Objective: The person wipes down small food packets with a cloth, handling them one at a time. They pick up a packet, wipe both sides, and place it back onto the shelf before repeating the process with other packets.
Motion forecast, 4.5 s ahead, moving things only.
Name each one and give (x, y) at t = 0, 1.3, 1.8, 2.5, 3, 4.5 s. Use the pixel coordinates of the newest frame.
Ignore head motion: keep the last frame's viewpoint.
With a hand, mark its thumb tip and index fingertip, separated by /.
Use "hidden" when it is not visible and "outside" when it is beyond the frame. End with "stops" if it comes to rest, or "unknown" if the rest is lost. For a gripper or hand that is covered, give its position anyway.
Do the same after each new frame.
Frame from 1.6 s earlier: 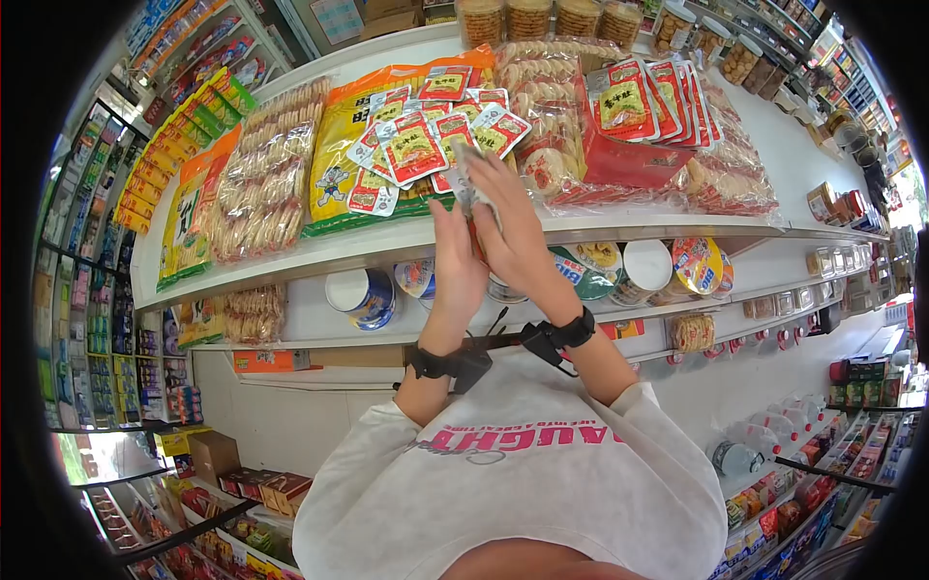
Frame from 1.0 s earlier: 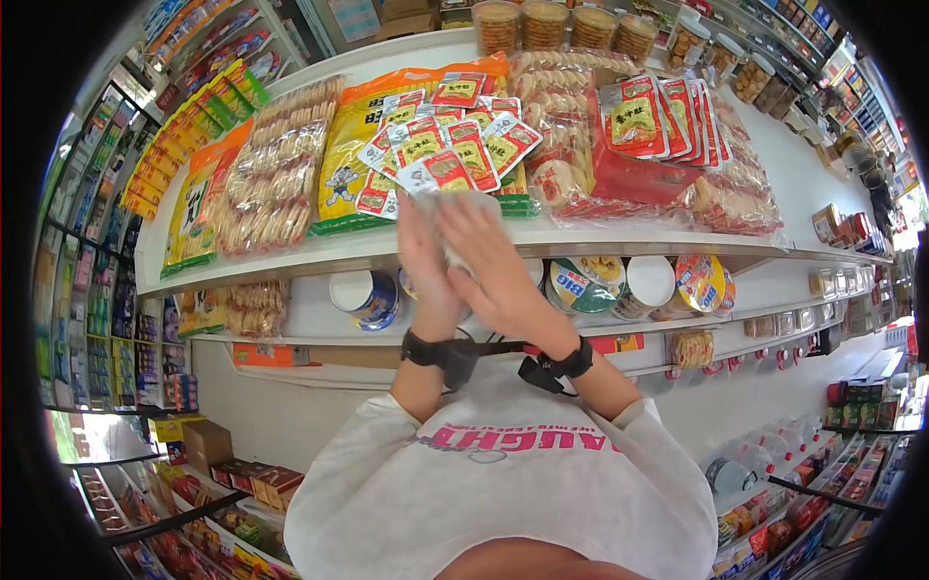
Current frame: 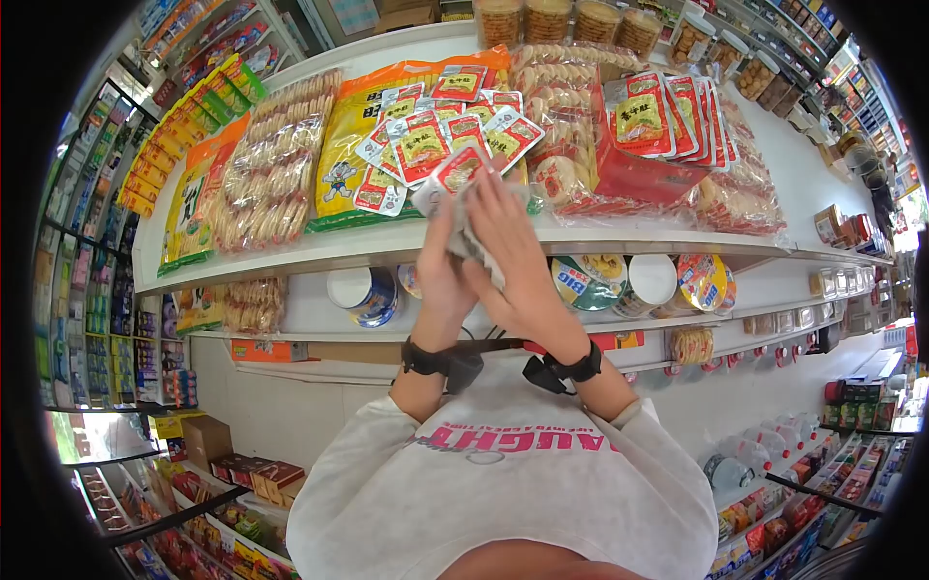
grey cleaning cloth: (473, 232) (587, 214) (515, 254) (565, 242) (560, 252) (524, 251)
red and white snack packet: (454, 183) (479, 234) (484, 224) (510, 248) (498, 267) (496, 221)
left hand: (439, 200)/(480, 171) (470, 212)/(469, 198) (500, 220)/(477, 202) (500, 248)/(497, 220) (500, 250)/(497, 230) (493, 219)/(494, 207)
right hand: (469, 263)/(475, 205) (627, 203)/(601, 195) (512, 223)/(515, 211) (558, 211)/(559, 206) (544, 233)/(550, 218) (506, 249)/(512, 221)

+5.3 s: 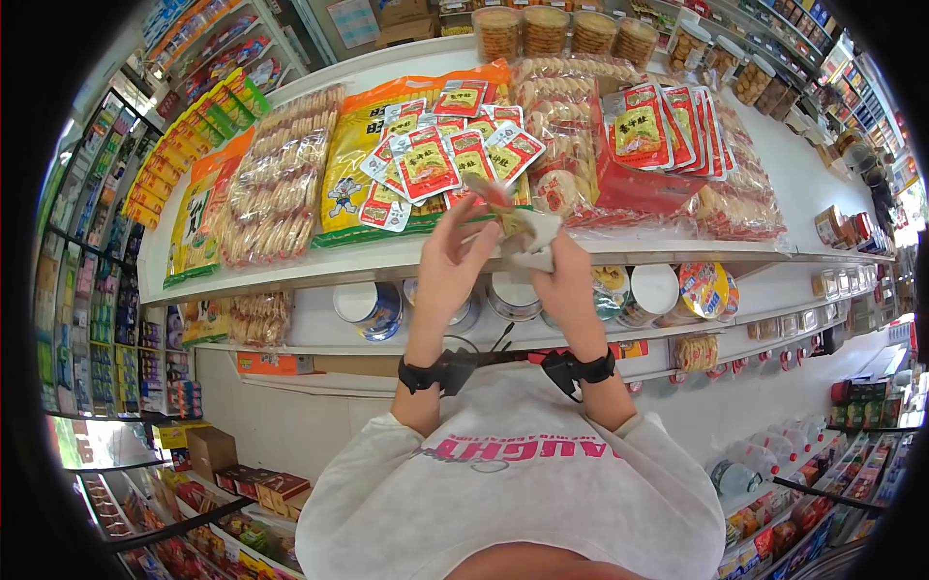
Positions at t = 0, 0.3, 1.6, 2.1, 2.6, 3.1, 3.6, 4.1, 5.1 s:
grey cleaning cloth: (528, 239) (526, 248) (523, 184) (512, 194) (531, 196) (643, 182) (669, 206) (509, 253) (543, 247)
red and white snack packet: (491, 210) (459, 222) (473, 156) (480, 159) (475, 156) (479, 156) (466, 156) stops
red and white snack packet: (636, 129) (636, 129) (636, 129) (636, 129) (636, 129) (638, 117) (670, 98) (454, 206) (487, 238)
left hand: (492, 223)/(480, 198) (438, 210)/(459, 213) (462, 175)/(458, 165) (481, 197)/(480, 173) (481, 203)/(478, 169) (495, 199)/(481, 172) (460, 189)/(465, 171) (428, 204)/(443, 197) (484, 229)/(480, 215)
right hand: (525, 265)/(526, 233) (525, 246)/(532, 215) (524, 186)/(545, 168) (512, 197)/(526, 176) (533, 218)/(550, 176) (650, 166)/(657, 152) (675, 197)/(685, 176) (517, 242)/(515, 226) (519, 249)/(519, 235)

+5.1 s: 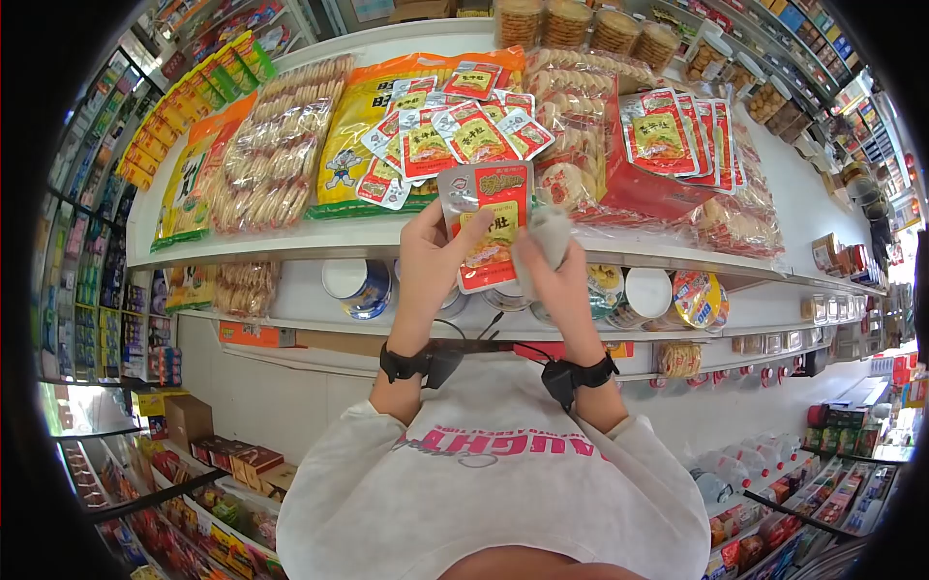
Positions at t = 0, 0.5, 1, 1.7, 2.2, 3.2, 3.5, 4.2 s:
grey cleaning cloth: (546, 239) (564, 227) (544, 203) (577, 215) (603, 206) (560, 219) (545, 236) (581, 231)
red and white snack packet: (488, 225) (505, 237) (511, 240) (521, 243) (549, 220) (499, 235) (487, 249) (525, 201)
left hand: (489, 215)/(486, 200) (519, 230)/(483, 188) (529, 239)/(530, 201) (500, 213)/(512, 197) (503, 215)/(492, 175) (490, 218)/(485, 208) (473, 218)/(467, 209) (493, 220)/(485, 198)
right hand: (521, 240)/(523, 225) (546, 224)/(544, 210) (539, 218)/(561, 165) (557, 212)/(547, 203) (575, 208)/(584, 191) (536, 218)/(539, 209) (515, 247)/(521, 234) (564, 211)/(560, 202)

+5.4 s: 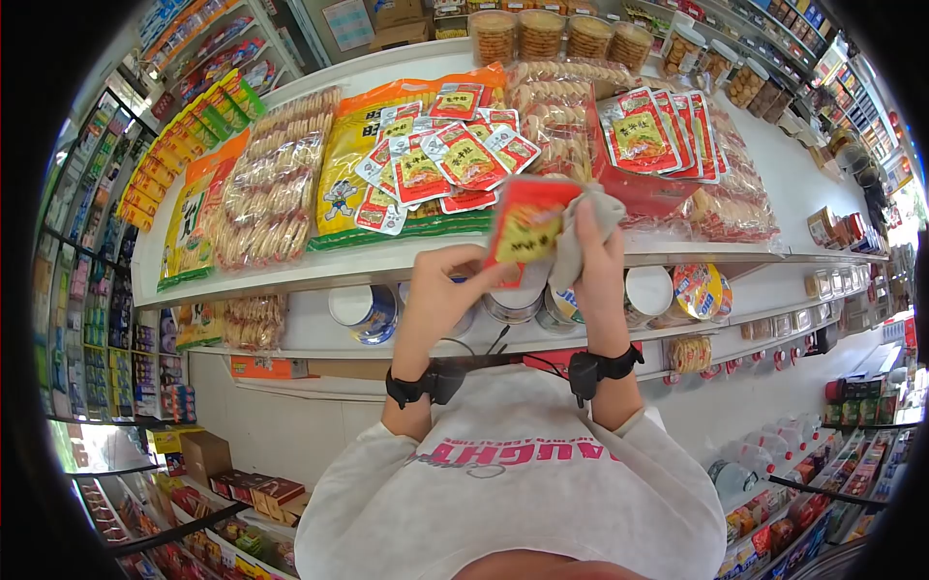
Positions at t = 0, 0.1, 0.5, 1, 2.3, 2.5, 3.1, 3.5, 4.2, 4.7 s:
grey cleaning cloth: (586, 229) (554, 232) (552, 240) (594, 232) (539, 238) (538, 249) (568, 244) (531, 248) (591, 227) (552, 236)
red and white snack packet: (530, 229) (517, 215) (493, 253) (499, 242) (481, 224) (480, 237) (493, 223) (514, 203) (492, 211) (511, 273)
left hand: (509, 272)/(505, 262) (500, 261)/(497, 248) (481, 237)/(478, 223) (469, 252)/(470, 235) (473, 229)/(475, 216) (468, 231)/(472, 219) (468, 234)/(469, 219) (496, 236)/(491, 215) (464, 237)/(468, 226) (493, 263)/(486, 251)
right hand: (572, 211)/(566, 208) (536, 225)/(536, 218) (527, 231)/(524, 230) (581, 210)/(577, 204) (508, 237)/(511, 234) (506, 254)/(509, 245) (555, 215)/(548, 214) (520, 229)/(516, 221) (605, 201)/(604, 194) (514, 235)/(526, 197)

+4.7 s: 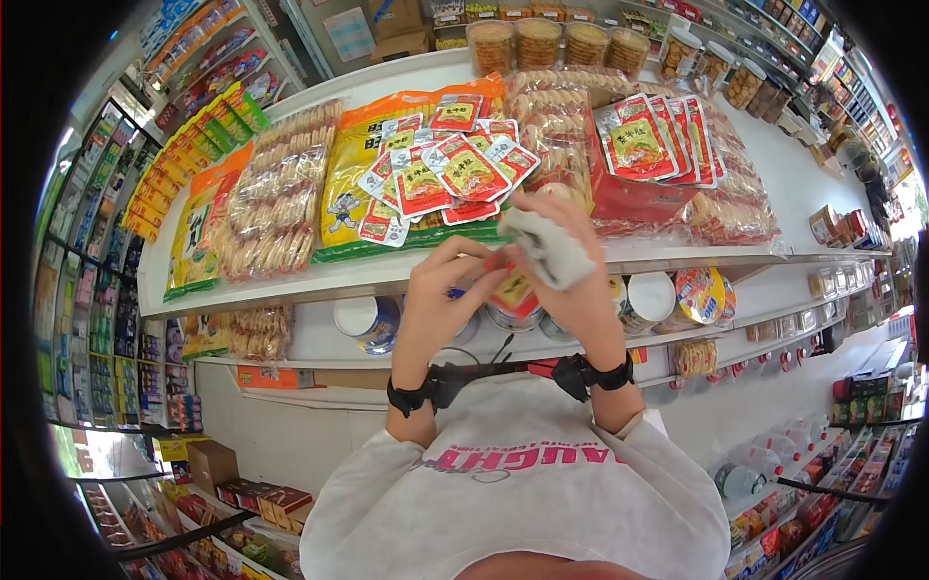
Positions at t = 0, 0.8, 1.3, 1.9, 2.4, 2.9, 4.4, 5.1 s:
grey cleaning cloth: (549, 246) (541, 250) (539, 247) (551, 248) (554, 253) (559, 240) (584, 224) (532, 227)
red and white snack packet: (511, 283) (492, 259) (485, 261) (503, 262) (506, 261) (499, 241) (507, 234) (446, 211)
left hand: (493, 273)/(486, 262) (491, 249)/(488, 234) (483, 247)/(478, 224) (498, 252)/(493, 238) (496, 256)/(493, 248) (486, 244)/(485, 230) (492, 246)/(500, 232) (417, 229)/(428, 217)
right hand: (512, 246)/(522, 209) (497, 261)/(514, 244) (499, 260)/(515, 238) (507, 255)/(516, 231) (503, 260)/(513, 235) (513, 246)/(524, 228) (571, 223)/(586, 196) (535, 221)/(527, 207)

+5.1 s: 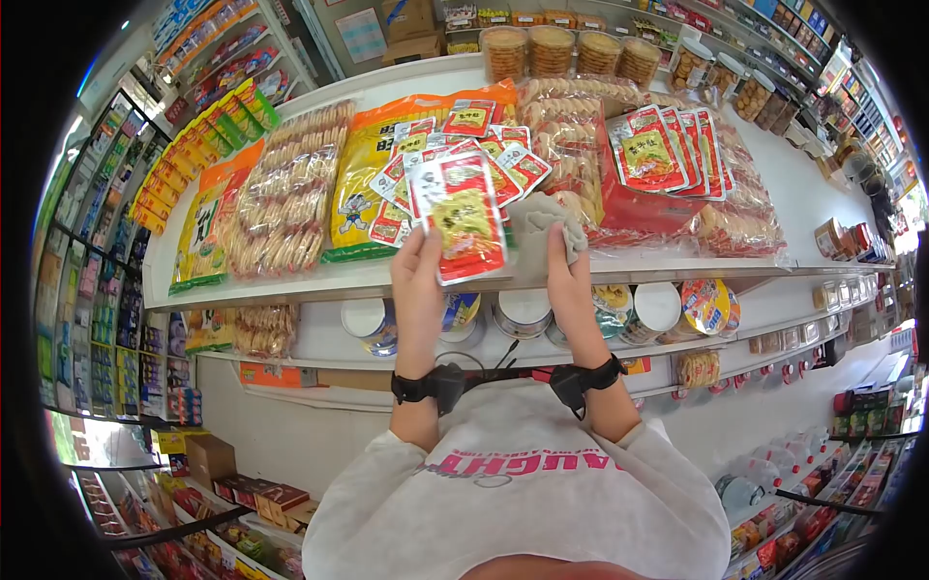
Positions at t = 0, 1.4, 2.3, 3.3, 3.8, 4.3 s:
grey cleaning cloth: (544, 235) (640, 217) (665, 199) (477, 246) (482, 234) (512, 221)
red and white snack packet: (459, 216) (469, 165) (460, 169) stops
red and white snack packet: (647, 151) (647, 151) (641, 146) (446, 234) (453, 233) (487, 260)
left hand: (430, 233)/(440, 221) (488, 224)/(476, 189) (476, 224)/(462, 196) (434, 243)/(481, 217) (421, 243)/(463, 213) (468, 226)/(509, 232)
right hand: (547, 229)/(539, 214) (620, 215)/(627, 194) (657, 194)/(667, 174) (465, 261)/(468, 213) (468, 246)/(461, 211) (499, 230)/(500, 202)

